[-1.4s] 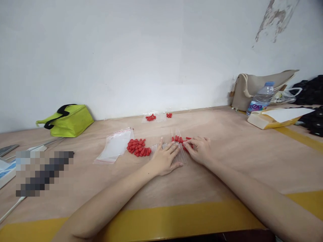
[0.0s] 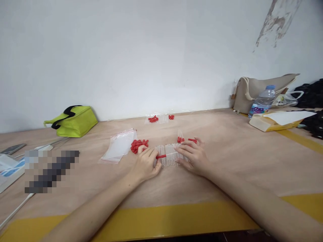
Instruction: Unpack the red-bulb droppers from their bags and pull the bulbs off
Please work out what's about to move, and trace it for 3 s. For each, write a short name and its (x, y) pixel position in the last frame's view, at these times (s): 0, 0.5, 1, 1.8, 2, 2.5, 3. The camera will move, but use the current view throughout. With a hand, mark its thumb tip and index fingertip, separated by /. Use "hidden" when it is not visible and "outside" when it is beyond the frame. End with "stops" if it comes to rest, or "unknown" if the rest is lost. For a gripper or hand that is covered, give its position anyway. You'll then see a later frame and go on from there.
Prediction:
red rubber dropper bulb: (161, 157) (164, 165) (165, 168) (138, 135) (138, 135) (137, 135) hidden
clear glass dropper tube: (173, 154) (173, 165) (174, 168) (180, 151) (170, 152) (164, 157) hidden
left hand: (158, 159)/(158, 160) (164, 166)/(164, 167) (163, 168)/(163, 171) (139, 137)/(139, 131) (138, 135)/(137, 132) (140, 134)/(140, 139) (136, 130)/(138, 137)
right hand: (178, 158)/(175, 149) (178, 165)/(178, 166) (181, 168)/(181, 170) (180, 148)/(177, 147) (169, 148)/(168, 150) (161, 165)/(164, 157) (177, 143)/(179, 143)

